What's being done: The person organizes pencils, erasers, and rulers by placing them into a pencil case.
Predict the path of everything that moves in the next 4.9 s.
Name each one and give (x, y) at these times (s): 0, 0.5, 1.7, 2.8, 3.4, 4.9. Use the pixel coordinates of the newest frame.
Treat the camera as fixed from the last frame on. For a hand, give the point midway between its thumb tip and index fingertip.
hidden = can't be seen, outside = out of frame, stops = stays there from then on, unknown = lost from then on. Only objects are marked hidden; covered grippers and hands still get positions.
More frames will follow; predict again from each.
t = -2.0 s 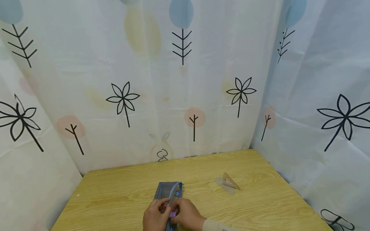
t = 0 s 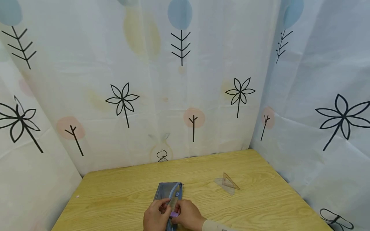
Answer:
right hand: (172, 220) (172, 220) (170, 222) (220, 179) (226, 184) (232, 181)

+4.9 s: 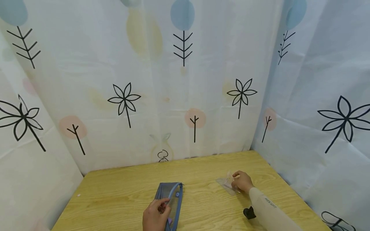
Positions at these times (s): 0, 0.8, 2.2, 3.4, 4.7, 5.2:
clear orange triangle ruler: (231, 180) (231, 182) (222, 193) (197, 201) (177, 202) (174, 201)
right hand: (233, 182) (234, 182) (223, 192) (198, 198) (177, 201) (174, 197)

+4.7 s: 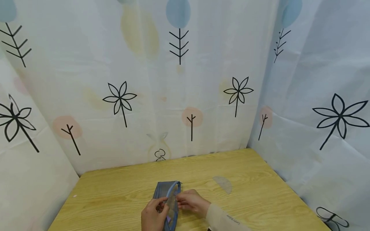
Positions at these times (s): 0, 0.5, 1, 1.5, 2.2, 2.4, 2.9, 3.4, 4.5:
right hand: (174, 200) (172, 196) (170, 195) (170, 195) (179, 191) (192, 183) (221, 176) (222, 182) (222, 181)

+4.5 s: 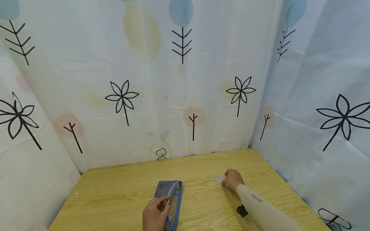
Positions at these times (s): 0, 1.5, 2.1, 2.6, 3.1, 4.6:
translucent plastic protractor: (221, 180) (216, 188) (206, 196) (198, 203) (185, 204) hidden
right hand: (223, 181) (218, 187) (209, 194) (200, 201) (186, 202) (169, 203)

